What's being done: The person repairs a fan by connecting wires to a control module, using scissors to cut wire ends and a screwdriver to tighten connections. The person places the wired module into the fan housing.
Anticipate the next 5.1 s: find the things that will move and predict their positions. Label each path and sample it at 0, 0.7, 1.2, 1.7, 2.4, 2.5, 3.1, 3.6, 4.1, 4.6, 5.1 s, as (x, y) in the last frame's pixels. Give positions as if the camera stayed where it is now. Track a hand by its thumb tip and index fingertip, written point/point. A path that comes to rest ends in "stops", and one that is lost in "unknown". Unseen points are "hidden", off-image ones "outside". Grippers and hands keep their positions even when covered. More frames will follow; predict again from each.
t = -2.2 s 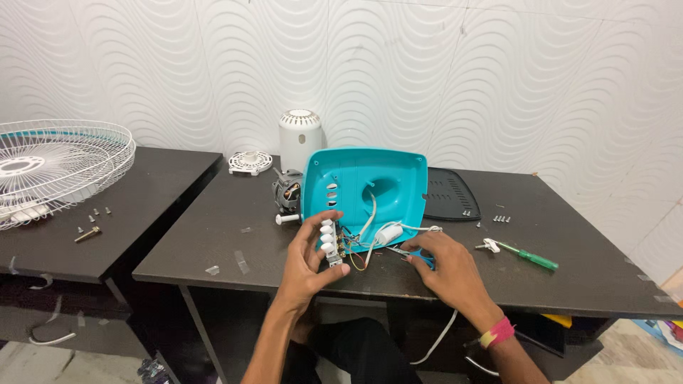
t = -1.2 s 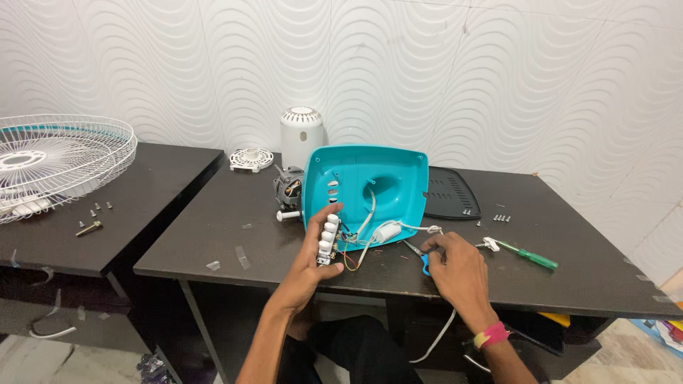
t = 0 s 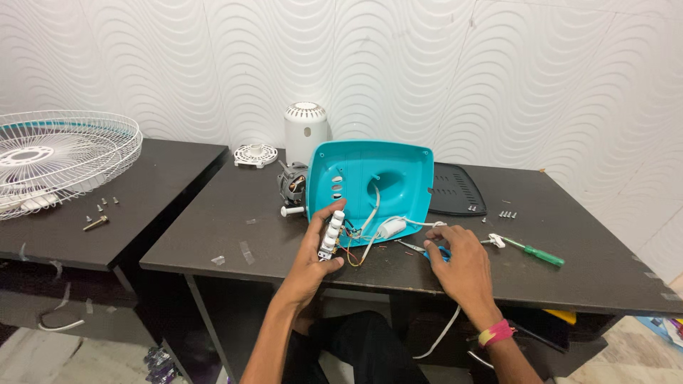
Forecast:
left hand: (341, 269)/(343, 206) (351, 254)/(333, 198) (348, 239)/(334, 195) (345, 238)/(331, 195) (349, 241)/(332, 200) (348, 241)/(334, 200) (358, 253)/(339, 202) (369, 260)/(337, 201) (350, 254)/(342, 210) (350, 255)/(343, 214) (356, 253)/(342, 210)
right hand: (427, 245)/(431, 237) (436, 242)/(434, 235) (418, 257)/(419, 246) (493, 242)/(489, 235) (505, 239)/(500, 233) (474, 243)/(469, 234) (456, 252)/(453, 244) (459, 251)/(456, 243) (453, 234)/(449, 227) (361, 234)/(356, 226) (380, 216)/(376, 221)

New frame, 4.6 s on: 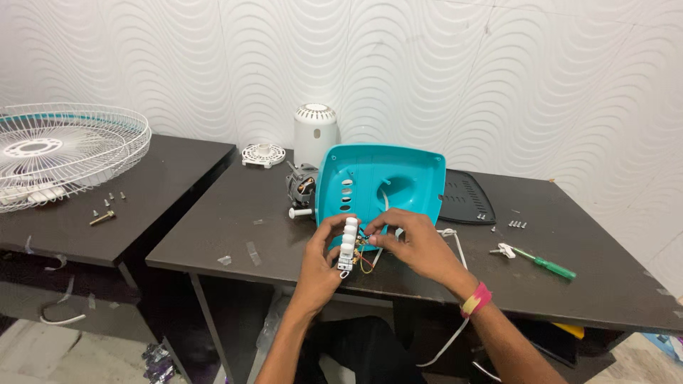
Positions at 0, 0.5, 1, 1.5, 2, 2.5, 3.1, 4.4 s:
white push-button switch module: (348, 244) (347, 243) (349, 255) (345, 248) (357, 260) (363, 249) (356, 245) (356, 237)
thin electrical wire: (367, 238) (376, 239) (394, 233) (378, 238) (379, 239) (379, 245) (377, 241) (378, 247)
left hand: (361, 259)/(355, 219) (366, 259)/(355, 215) (370, 263)/(358, 228) (359, 266)/(349, 235) (359, 270)/(351, 236) (384, 276)/(355, 225) (368, 266)/(354, 214) (384, 260)/(350, 215)
right hand: (372, 240)/(368, 231) (392, 222)/(388, 227) (415, 220)/(410, 220) (387, 240)/(386, 235) (386, 239)/(385, 235) (385, 240)/(384, 241) (383, 241)/(382, 240) (381, 247)/(382, 242)

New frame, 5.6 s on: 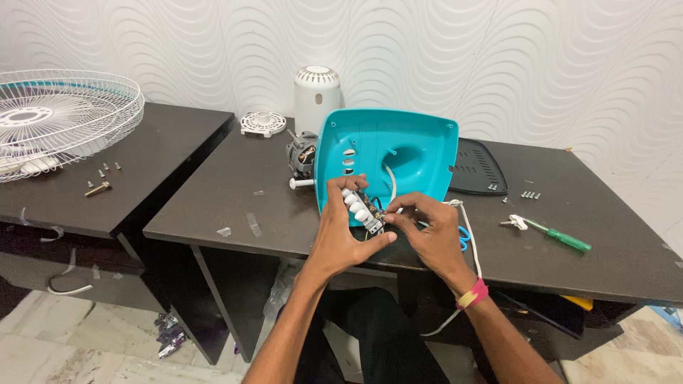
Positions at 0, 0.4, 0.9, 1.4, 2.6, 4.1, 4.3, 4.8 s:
white push-button switch module: (362, 210) (363, 211) (364, 214) (363, 214) (358, 212) (380, 254) stops
thin electrical wire: (383, 217) (384, 218) (384, 221) (380, 220) (390, 213) (407, 223) (411, 223) (420, 223)
left hand: (396, 236)/(356, 184) (397, 237)/(356, 184) (397, 242)/(357, 185) (395, 246)/(357, 188) (392, 238)/(352, 188) (394, 221)/(407, 214) (391, 222)/(406, 217) (416, 220)/(413, 215)
right hand: (387, 216)/(390, 209) (388, 218)/(390, 212) (387, 221)/(382, 210) (385, 224)/(380, 215) (417, 198)/(409, 200) (418, 224)/(441, 235) (426, 226)/(446, 233) (452, 210)/(451, 198)

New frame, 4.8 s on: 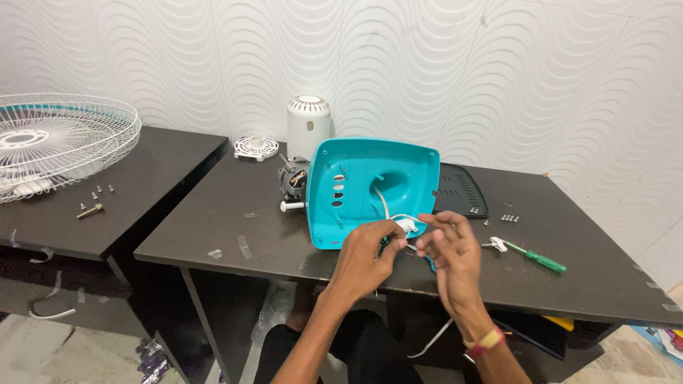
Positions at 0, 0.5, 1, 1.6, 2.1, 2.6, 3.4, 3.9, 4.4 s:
blue-handled scissors: (429, 259) (429, 259) (433, 257) (444, 265) (433, 278) (424, 262) (422, 262) stops
thin electrical wire: (408, 245) (410, 244) (403, 240) (398, 230) (392, 226) (391, 224) (398, 226) stops
left hand: (404, 243)/(401, 237) (405, 248)/(405, 244) (401, 244)/(405, 236) (396, 233)/(400, 225) (391, 230)/(391, 225) (389, 226)/(393, 219) (392, 231)/(396, 225) (392, 233)/(391, 229) (393, 233)/(394, 223)
right hand: (438, 233)/(437, 222) (529, 259)/(528, 252) (436, 262)/(442, 247) (454, 269)/(449, 250) (432, 262)/(419, 256) (420, 268)/(412, 244) (416, 267)/(409, 260) (416, 275)/(414, 266) (418, 268)/(409, 261)

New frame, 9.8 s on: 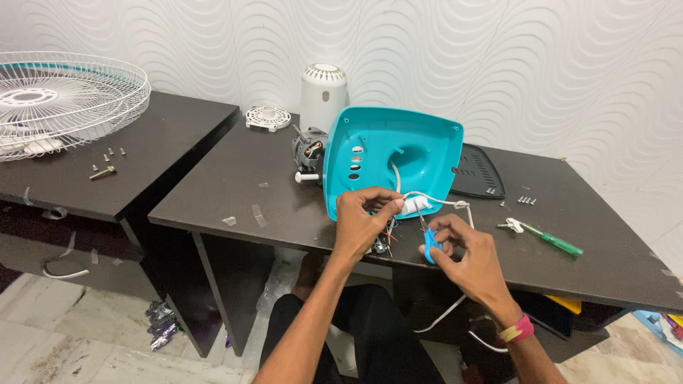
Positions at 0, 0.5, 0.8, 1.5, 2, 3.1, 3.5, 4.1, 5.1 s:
thin electrical wire: (406, 198) (407, 200) (407, 200) (408, 200) (407, 201) (407, 203) (410, 208) (411, 217) (417, 219)
left hand: (401, 201)/(400, 197) (404, 203)/(403, 197) (403, 203)/(402, 196) (405, 203)/(403, 197) (405, 205)/(404, 198) (403, 205)/(403, 200) (406, 210)/(408, 206) (407, 220)/(404, 218) (407, 221)/(403, 218)
right hand: (424, 249)/(431, 233) (422, 251)/(426, 231) (423, 250)/(426, 229) (423, 250)/(426, 231) (423, 249)/(425, 228) (438, 246)/(440, 228) (454, 242)/(442, 233) (421, 217)/(421, 211) (427, 212)/(429, 233)

